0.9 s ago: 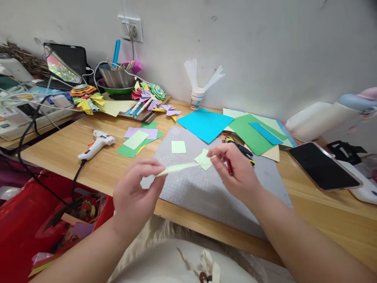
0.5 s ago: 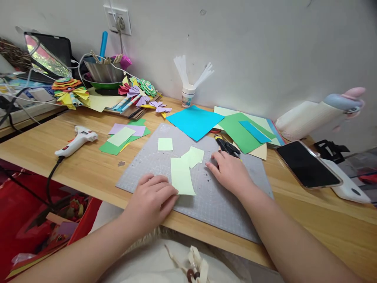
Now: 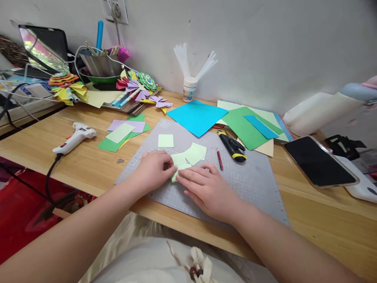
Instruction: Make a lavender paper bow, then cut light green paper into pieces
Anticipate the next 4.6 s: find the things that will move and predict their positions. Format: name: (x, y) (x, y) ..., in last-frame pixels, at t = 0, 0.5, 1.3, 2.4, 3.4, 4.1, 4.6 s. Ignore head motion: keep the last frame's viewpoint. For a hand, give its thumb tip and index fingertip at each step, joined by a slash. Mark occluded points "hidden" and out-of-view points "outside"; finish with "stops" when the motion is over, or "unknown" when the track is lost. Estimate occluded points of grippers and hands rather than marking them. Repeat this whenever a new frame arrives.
left hand: (177, 167)/(171, 171) (173, 165)/(171, 168) (171, 166)/(169, 169) (168, 164)/(169, 167) (171, 166)/(170, 164) stops
right hand: (186, 191)/(177, 181) (185, 190)/(174, 181) (186, 190)/(174, 184) (186, 190)/(173, 185) (185, 190)/(173, 185) (186, 187)/(180, 187) (195, 179)/(196, 189)

